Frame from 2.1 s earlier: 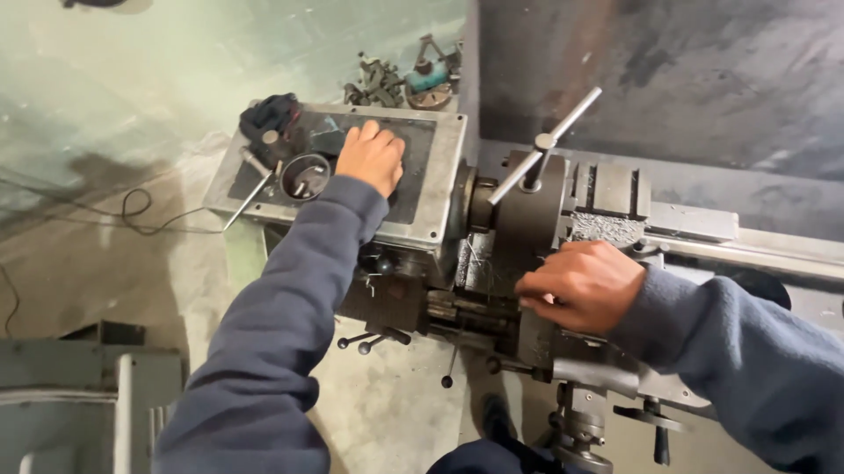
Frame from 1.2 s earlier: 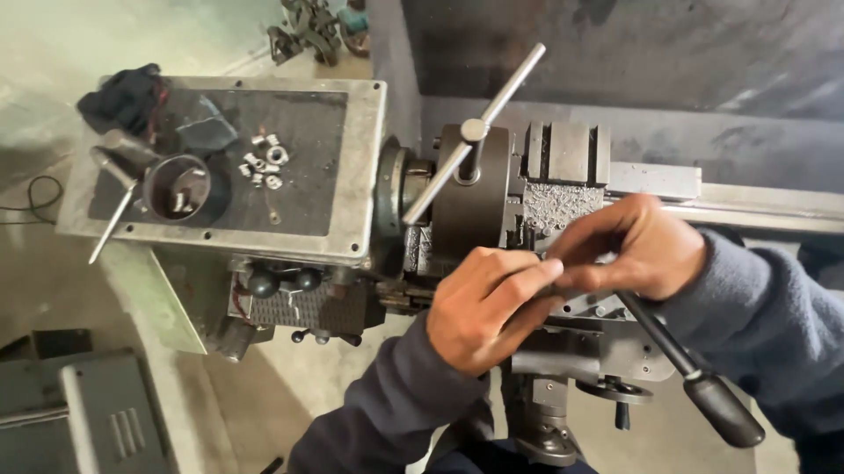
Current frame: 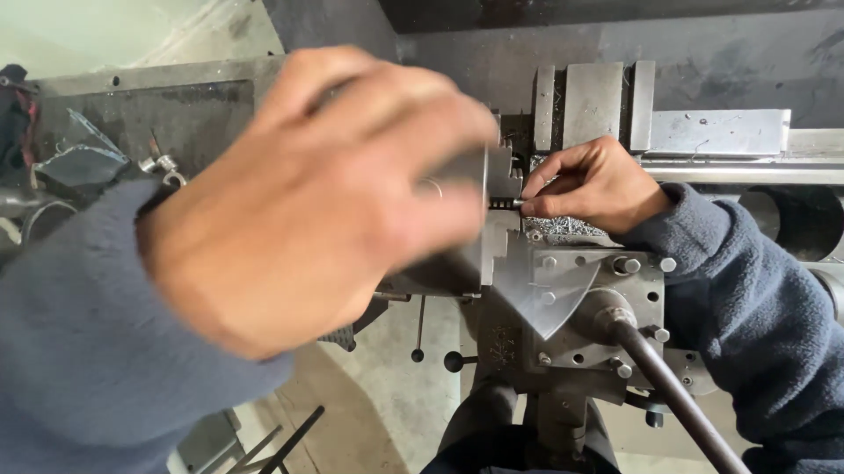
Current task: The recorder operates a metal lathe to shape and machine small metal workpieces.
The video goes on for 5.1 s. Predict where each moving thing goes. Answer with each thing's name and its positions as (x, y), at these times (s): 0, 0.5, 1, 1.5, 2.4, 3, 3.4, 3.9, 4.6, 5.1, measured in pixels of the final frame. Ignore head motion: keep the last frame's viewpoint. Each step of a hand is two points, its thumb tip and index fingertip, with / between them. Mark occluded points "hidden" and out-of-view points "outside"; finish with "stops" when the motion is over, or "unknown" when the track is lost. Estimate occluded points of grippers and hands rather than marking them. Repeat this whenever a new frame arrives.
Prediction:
steel T-handle chuck key: (429, 191) (409, 203) (404, 213) (395, 175) (421, 197) (406, 179) (403, 179) (407, 160) (427, 153) (415, 27)
round lathe chuck: (455, 230) (455, 230) (455, 230) (455, 230) (455, 230) (455, 230) (455, 230) (455, 230) (456, 194) (474, 221)
left hand: (400, 185)/(448, 142) (399, 209)/(430, 183) (385, 185)/(405, 171) (428, 189)/(325, 88) (386, 229)/(351, 173) (459, 264)/(361, 152) (453, 264)/(370, 163) (378, 226)/(414, 2) (419, 167)/(398, 146) (436, 28)/(433, 21)
right hand: (534, 207)/(527, 195) (535, 205)/(530, 194) (539, 203)/(532, 191) (567, 178)/(551, 183) (548, 218)/(543, 210) (541, 207)/(539, 201) (535, 207)/(540, 207) (530, 210)/(537, 206) (562, 186)/(544, 181) (600, 148)/(575, 151)

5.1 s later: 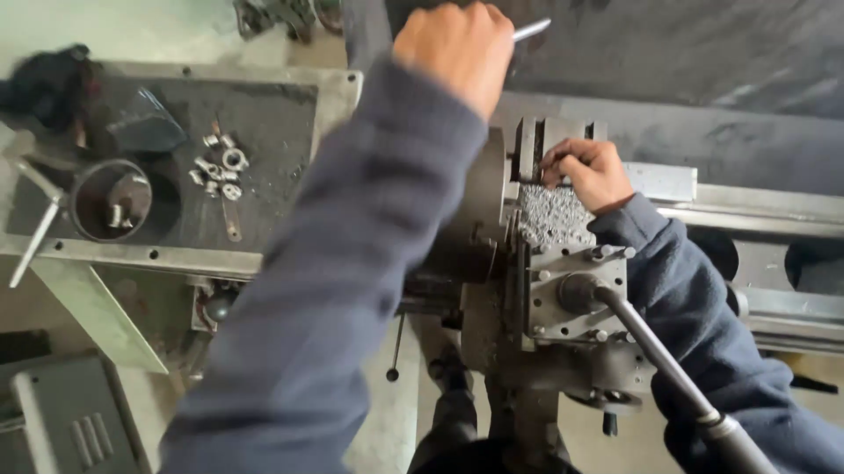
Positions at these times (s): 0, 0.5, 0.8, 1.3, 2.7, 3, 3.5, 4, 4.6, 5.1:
steel T-handle chuck key: (462, 46) (451, 40) (445, 38) (450, 165) (704, 220) (676, 372) outside (388, 466) (300, 230) (277, 236)
round lathe chuck: (475, 208) (467, 210) (458, 204) (472, 277) stops
cross-slide handwheel: hidden hidden hidden hidden outside outside outside (526, 428) (529, 396) (525, 420)
thin lever with black ball knob: (392, 375) (392, 375) (392, 375) hidden hidden (394, 341) (396, 331) (395, 340) (395, 358) (395, 358)
left hand: (475, 49)/(473, 45) (469, 25)/(471, 23) (469, 41)/(464, 32) (474, 158)/(459, 140) (678, 301)/(656, 208) (406, 357)/(391, 347) (401, 338)/(393, 335) (374, 472)/(381, 454) (321, 254)/(320, 225) (447, 427)/(448, 427)
right hand: (564, 166)/(546, 168) (570, 146)/(559, 132) (582, 126)/(573, 120) (596, 112)/(576, 120) (661, 229)/(656, 181) outside/(825, 346) outside outside/(460, 445) (539, 407)/(524, 401) (572, 417)/(547, 447)

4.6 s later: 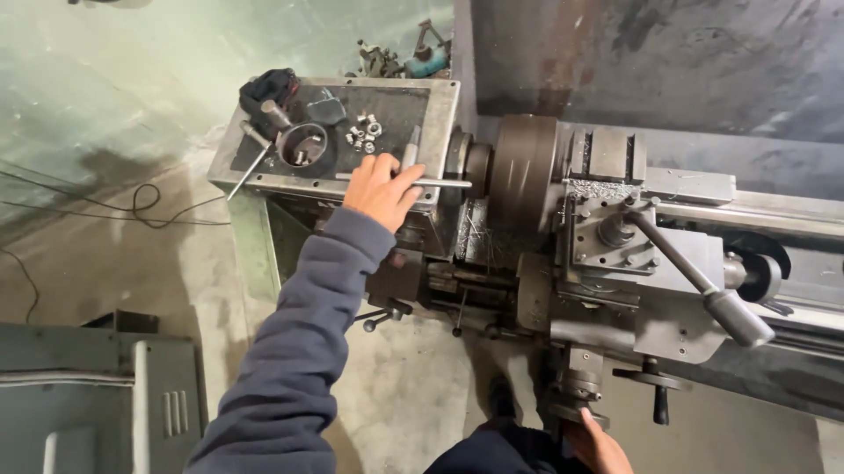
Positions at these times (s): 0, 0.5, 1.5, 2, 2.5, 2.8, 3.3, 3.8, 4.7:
cross-slide handwheel: (578, 413) (573, 420) (573, 428) (565, 422) stops
left hand: (420, 191)/(423, 170) (500, 359)/(501, 362) (553, 415)/(573, 406) (573, 429)/(567, 394) (550, 424)/(574, 401) (567, 427)/(567, 388) (559, 400)/(556, 392) (548, 417)/(578, 410) (563, 427)/(580, 420)
right hand: (588, 417)/(572, 415) (620, 412)/(595, 438) (533, 436)/(537, 447) (593, 430)/(551, 436) (601, 428)/(567, 438) (579, 449)/(588, 430) (562, 425)/(567, 420) (575, 427)/(569, 431) (595, 433)/(592, 439)

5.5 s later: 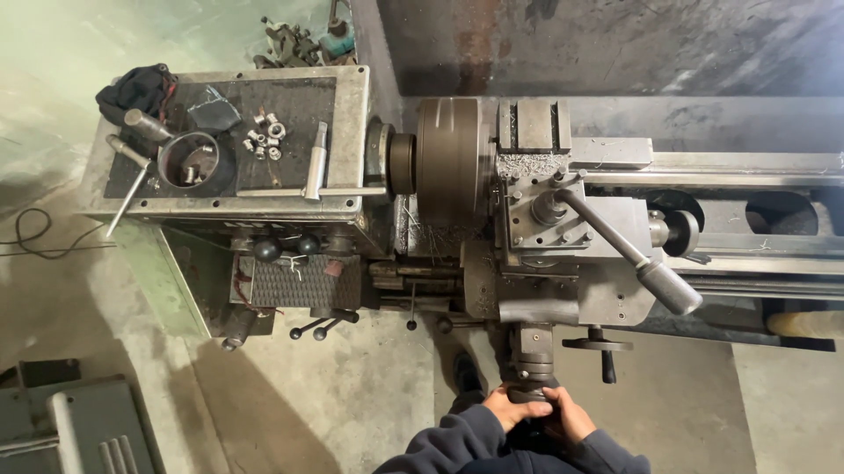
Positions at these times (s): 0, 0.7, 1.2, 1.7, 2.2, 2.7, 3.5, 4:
left hand: (543, 408)/(543, 387) (518, 409)/(541, 383) (537, 411)/(537, 379) (545, 415)/(524, 372) (517, 407)/(538, 378) (536, 408)/(538, 376) (519, 405)/(536, 381) (517, 406)/(539, 376)
right hand: (549, 386)/(540, 401) (553, 395)/(532, 398) (550, 394)/(520, 402) (549, 396)/(526, 397) (556, 394)/(531, 391) (557, 394)/(526, 405) (563, 395)/(525, 399) (568, 389)/(533, 390)

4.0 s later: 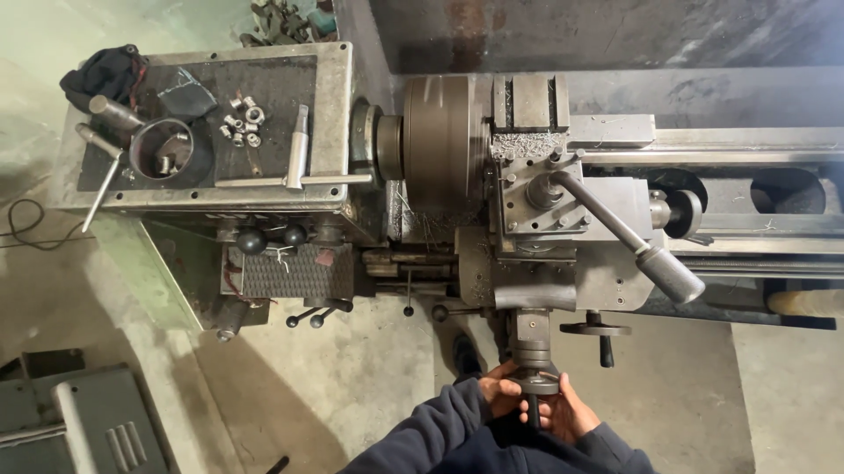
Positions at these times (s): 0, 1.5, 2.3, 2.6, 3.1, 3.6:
left hand: (515, 390)/(538, 360) (520, 392)/(536, 368) (538, 404)/(500, 361) (484, 385)/(467, 359) (457, 382)/(459, 369) (429, 372)/(429, 359)
right hand: (567, 373)/(532, 373) (554, 373)/(544, 404) (554, 364)/(524, 372) (565, 398)/(538, 403) (510, 395)/(501, 405) (558, 402)/(548, 415)

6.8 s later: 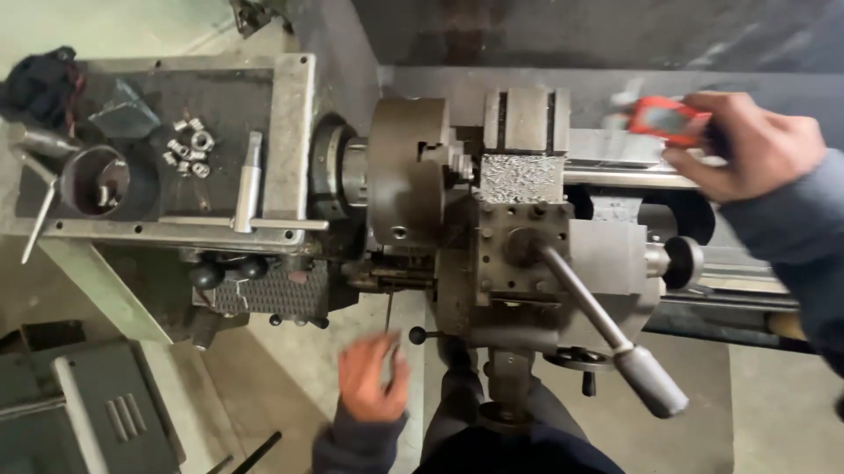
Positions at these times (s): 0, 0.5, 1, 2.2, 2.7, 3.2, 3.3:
round lathe chuck: (410, 172) (424, 179) (442, 190) stops
orange digital caliper: (666, 121) (539, 143) (524, 150) (517, 156) stops
left hand: (403, 354)/(395, 338) (457, 183)/(439, 122) (467, 121)/(451, 118) (470, 119)/(454, 117) (468, 118)/(452, 115) stops
right hand: (676, 157)/(707, 105) (551, 165)/(567, 126) (533, 169)/(544, 133) (532, 176)/(529, 135) stops

